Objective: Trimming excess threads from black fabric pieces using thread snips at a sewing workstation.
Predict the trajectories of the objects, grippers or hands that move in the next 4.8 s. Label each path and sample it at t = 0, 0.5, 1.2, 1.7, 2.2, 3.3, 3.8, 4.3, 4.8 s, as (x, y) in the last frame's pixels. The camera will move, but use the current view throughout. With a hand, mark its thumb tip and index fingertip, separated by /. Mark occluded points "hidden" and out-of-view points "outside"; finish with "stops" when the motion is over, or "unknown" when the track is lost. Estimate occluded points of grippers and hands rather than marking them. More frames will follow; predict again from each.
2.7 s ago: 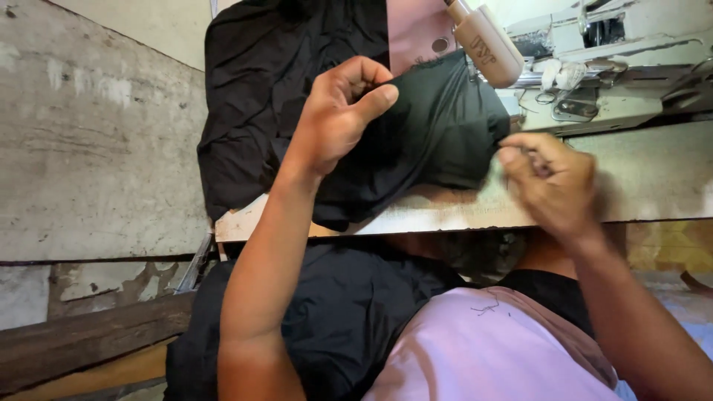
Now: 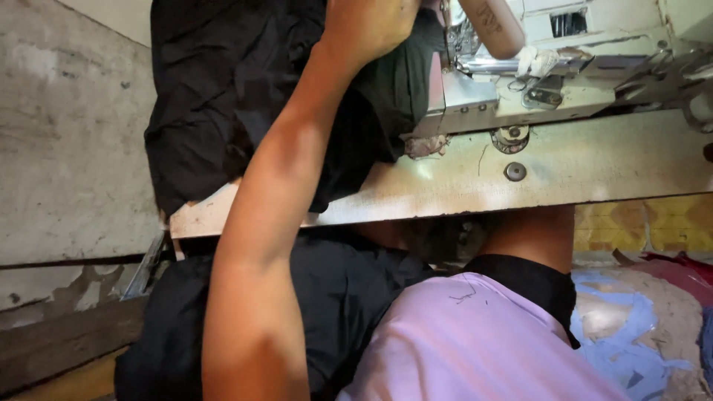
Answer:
black fabric piece: hidden (375, 117) (367, 156) (381, 163) (428, 149) stops
pink-handled thread snips: hidden hidden hidden (483, 99) (521, 93) (490, 93) stops

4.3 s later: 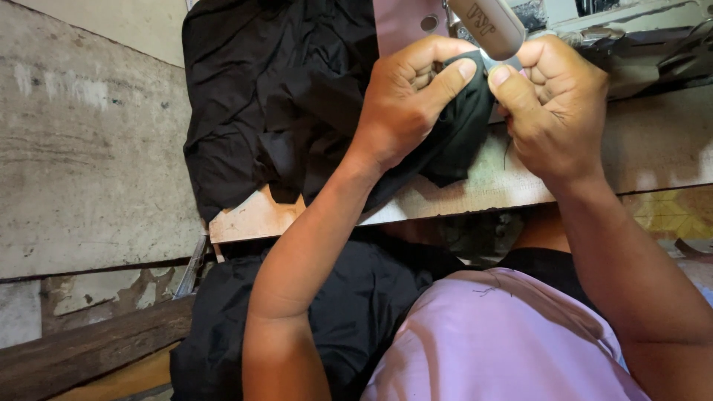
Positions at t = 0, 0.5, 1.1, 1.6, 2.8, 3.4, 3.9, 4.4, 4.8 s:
black fabric piece: (435, 143) (433, 142) (434, 143) (437, 139) (430, 139) (431, 147) (428, 164) (432, 140) (434, 140)
pink-handled thread snips: (500, 69) (498, 69) (498, 68) hidden (518, 83) (531, 93) (492, 81) (533, 84) (548, 93)
left hand: (471, 67)/(479, 61) (467, 64)/(474, 63) (471, 68)/(475, 67) (466, 67)/(472, 64) (463, 66)/(475, 61) (474, 76)/(480, 71) (473, 83)/(473, 93) (464, 71)/(474, 65) (465, 69)/(473, 66)
right hand: (500, 67)/(511, 92) (497, 70)/(512, 94) (498, 67)/(510, 95) (509, 80)/(504, 47) (482, 80)/(497, 86) (495, 88)/(502, 84) (501, 76)/(495, 107) (491, 78)/(496, 83) (489, 78)/(508, 54)

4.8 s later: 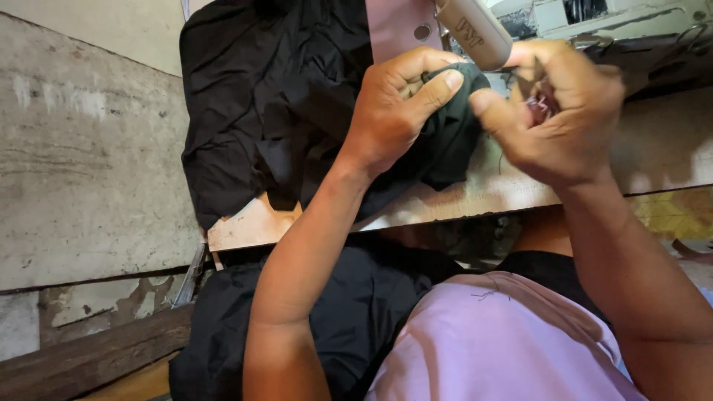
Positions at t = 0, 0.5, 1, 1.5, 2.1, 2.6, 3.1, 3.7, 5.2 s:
black fabric piece: (429, 147) (430, 144) (431, 147) (430, 148) (423, 153) (432, 147) (417, 135) (453, 137) (442, 126)
pink-handled thread snips: (539, 100) (577, 68) (550, 93) (533, 83) (550, 54) (538, 71) (569, 57) (550, 70) (587, 86)
left hand: (457, 78)/(466, 74) (456, 78)/(466, 72) (451, 66)/(465, 67) (456, 72)/(467, 74) (459, 80)/(460, 89) (438, 89)/(455, 90) (381, 129)/(403, 118) (454, 94)/(451, 74) (423, 124)/(431, 121)
right hand: (481, 86)/(499, 62) (541, 29)/(532, 42) (489, 89)/(496, 88) (482, 65)/(490, 60) (527, 26)/(520, 31) (483, 70)/(511, 81) (508, 39)/(501, 43) (484, 67)/(485, 81) (525, 71)/(532, 61)

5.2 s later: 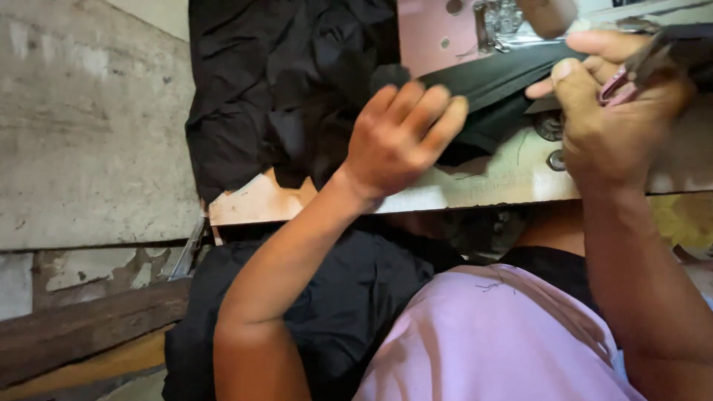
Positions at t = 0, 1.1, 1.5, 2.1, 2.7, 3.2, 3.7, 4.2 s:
black fabric piece: (468, 111) (389, 133) (415, 130) (418, 126) (405, 133) (394, 136) (407, 125) (420, 119)
pink-handled thread snips: (626, 78) (530, 96) (536, 96) (534, 98) (534, 99) (534, 96) (528, 109) (603, 72)
left hand: (450, 107)/(459, 104) (243, 123)/(241, 129) (402, 113)/(405, 113) (418, 138)/(401, 133) (364, 97)/(369, 111) (77, 69)/(96, 71) (401, 148)/(384, 131) (395, 40)/(387, 49)
right hand: (561, 58)/(570, 47) (483, 74)/(513, 58) (489, 74)/(516, 61) (487, 73)/(511, 70) (488, 73)/(511, 70) (490, 72)/(512, 70) (478, 114)/(504, 75) (571, 47)/(575, 45)

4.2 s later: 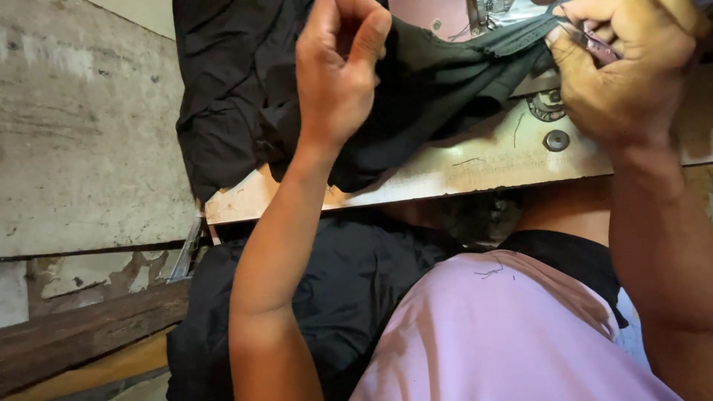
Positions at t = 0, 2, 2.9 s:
black fabric piece: (412, 100) (401, 104) (425, 86)
pink-handled thread snips: (593, 45) (581, 60) (584, 47)
left hand: (382, 16)/(375, 27) (380, 24)/(353, 37) outside/(403, 10)
right hand: (560, 21)/(564, 18) (546, 34)/(563, 26) (548, 44)/(559, 44)

